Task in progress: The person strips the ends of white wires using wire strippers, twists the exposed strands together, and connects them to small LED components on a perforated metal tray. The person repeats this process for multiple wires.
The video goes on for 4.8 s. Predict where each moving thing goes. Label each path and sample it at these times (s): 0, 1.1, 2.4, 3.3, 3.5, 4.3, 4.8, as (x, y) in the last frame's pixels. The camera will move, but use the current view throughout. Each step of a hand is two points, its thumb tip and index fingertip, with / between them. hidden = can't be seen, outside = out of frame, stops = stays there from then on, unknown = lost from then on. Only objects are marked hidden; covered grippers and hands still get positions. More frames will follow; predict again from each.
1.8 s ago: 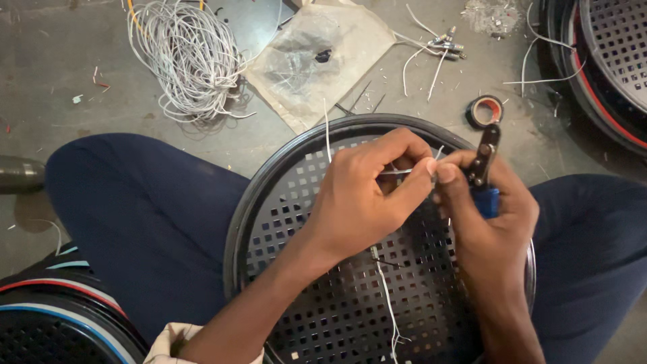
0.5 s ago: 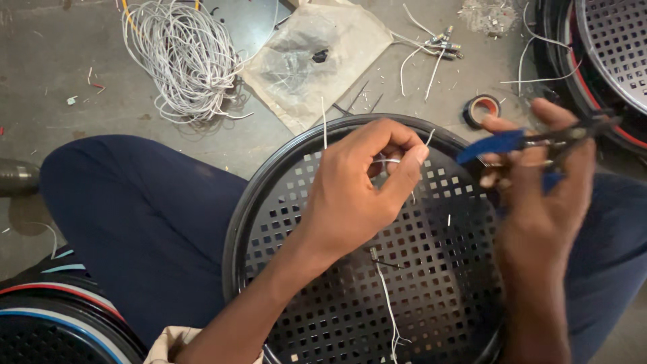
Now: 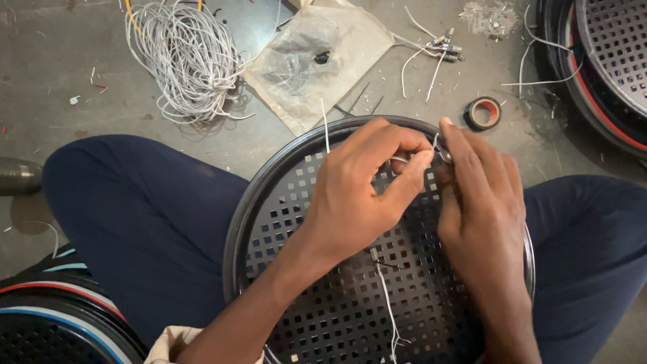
blue-handled wire strippers: (447, 162) (452, 201) (618, 250) stops
short white wire: (392, 159) (386, 183) (349, 163) (382, 284) (367, 308) (332, 328) (309, 344)
round black perforated tray: (378, 259) (378, 259) (378, 259) (378, 253) (379, 262) (391, 240) (391, 240)
LED component with white leads: (387, 298) (387, 298) (387, 298) (387, 298) (387, 298) (405, 297) (400, 296)
left hand: (428, 161)/(422, 146) (443, 183)/(407, 174) (412, 156)/(406, 153) (389, 290)/(409, 265) (380, 316)/(390, 304) (383, 327)/(385, 321) (392, 317)/(386, 313)
right hand: (448, 181)/(448, 120) (433, 197)/(431, 176) (559, 246)/outside (505, 183)/(520, 189) (484, 207)/(496, 201) (423, 339)/(425, 317) (408, 335)/(418, 324)

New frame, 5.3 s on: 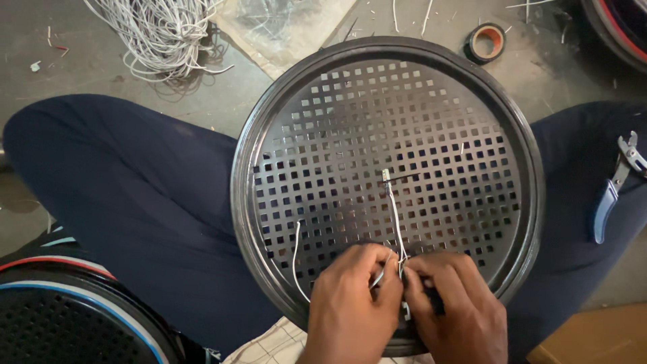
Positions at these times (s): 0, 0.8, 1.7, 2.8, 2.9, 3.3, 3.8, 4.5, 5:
LED component with white leads: (399, 236) (397, 237) (394, 236) (380, 221) (381, 221) (379, 220) stops
right hand: (410, 273)/(417, 262) (416, 272)/(417, 259) (415, 266)/(416, 257) (408, 266)/(407, 249) (410, 266)/(411, 249) (411, 251)/(406, 263) (420, 272)/(409, 248) (435, 267)/(432, 251) (417, 278)/(409, 260)

